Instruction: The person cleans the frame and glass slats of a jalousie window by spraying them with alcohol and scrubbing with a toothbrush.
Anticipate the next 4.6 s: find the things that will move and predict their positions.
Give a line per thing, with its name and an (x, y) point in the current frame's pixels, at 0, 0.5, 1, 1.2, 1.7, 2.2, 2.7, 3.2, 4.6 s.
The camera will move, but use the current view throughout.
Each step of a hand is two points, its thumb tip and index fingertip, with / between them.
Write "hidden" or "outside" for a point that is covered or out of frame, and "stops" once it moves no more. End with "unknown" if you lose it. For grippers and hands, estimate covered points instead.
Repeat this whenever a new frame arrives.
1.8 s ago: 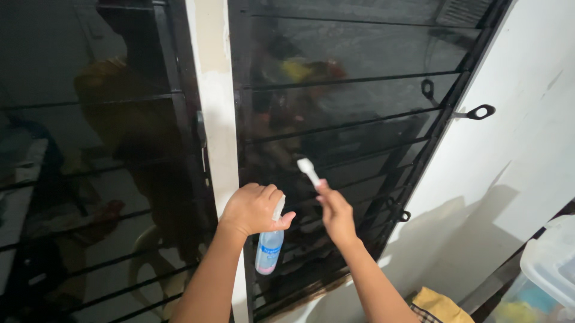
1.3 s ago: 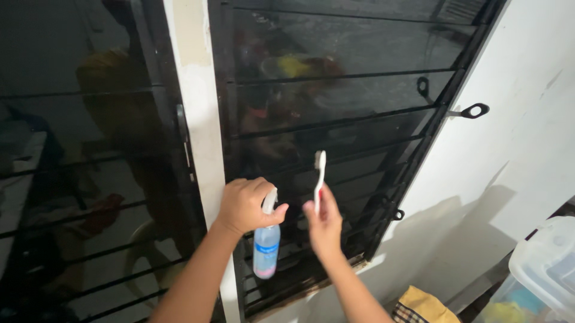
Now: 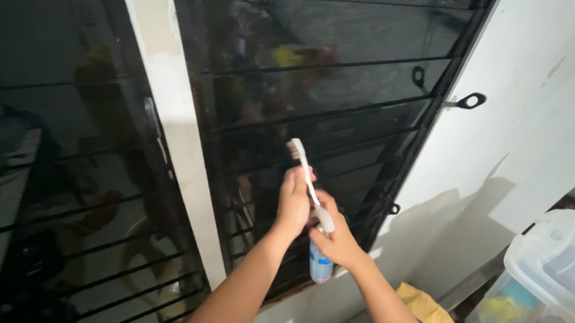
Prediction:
white and red toothbrush: (306, 175) (279, 164) (283, 170) (286, 162) (304, 154) (306, 130) (306, 143) (311, 131) (335, 133)
clear spray bottle with blue label: (322, 249) (363, 214) (355, 195) (360, 201) (361, 201) (361, 202) (360, 204) (360, 204) (361, 192)
left hand: (299, 170)/(311, 173) (272, 178)/(276, 162) (274, 181)/(277, 166) (278, 175)/(278, 160) (300, 168)/(296, 156) (285, 150)/(299, 126) (281, 160)/(299, 136) (284, 153)/(300, 130) (318, 144)/(326, 128)
right hand: (313, 231)/(315, 193) (354, 172)/(356, 174) (341, 163)/(350, 163) (344, 170)/(352, 170) (349, 167)/(357, 173) (342, 173)/(352, 177) (340, 175)/(350, 179) (340, 176)/(349, 180) (350, 153)/(361, 165)

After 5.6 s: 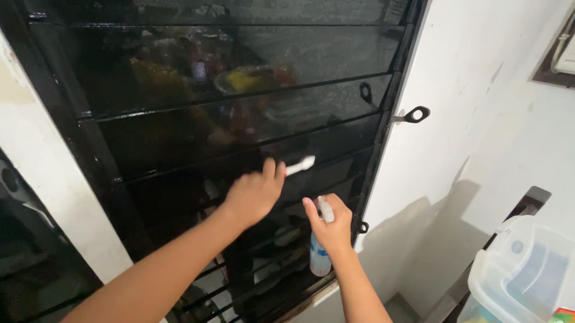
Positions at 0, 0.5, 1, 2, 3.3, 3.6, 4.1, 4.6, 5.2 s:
white and red toothbrush: (287, 170) (293, 162) (303, 160) (318, 144) (341, 130) (339, 143) (351, 141) (360, 121) (354, 146)
clear spray bottle with blue label: (321, 243) (321, 248) (329, 253) (334, 248) (354, 203) (355, 202) (364, 196) (364, 195) (366, 204)
left hand: (272, 183)/(277, 164) (278, 174)/(281, 158) (289, 168)/(289, 155) (303, 154)/(304, 142) (326, 141)/(328, 128) (327, 152)/(326, 144) (341, 154)/(336, 152) (346, 140)/(345, 128) (350, 158)/(343, 150)
right hand: (306, 200)/(316, 207) (307, 204)/(318, 212) (317, 210)/(328, 217) (328, 201)/(338, 211) (344, 154)/(355, 168) (347, 154)/(358, 168) (356, 149)/(368, 163) (358, 152)/(369, 162) (358, 160)/(369, 171)

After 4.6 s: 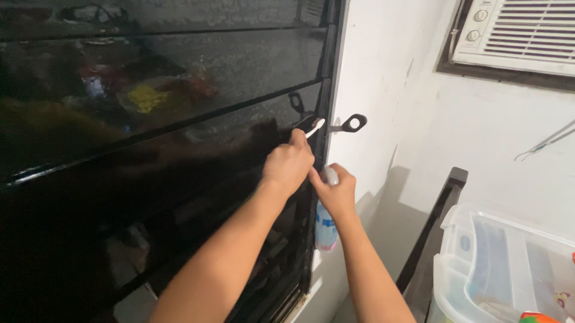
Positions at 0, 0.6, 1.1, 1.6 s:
white and red toothbrush: (308, 135) (305, 161) (308, 156) (310, 152)
clear spray bottle with blue label: (326, 216) (329, 225) (328, 231) (305, 226)
left hand: (295, 157)/(292, 143) (303, 176)/(294, 167) (300, 171)/(295, 156) (307, 191)/(297, 161)
right hand: (311, 170)/(324, 178) (313, 178)/(326, 188) (315, 181)/(326, 191) (314, 159)/(303, 164)

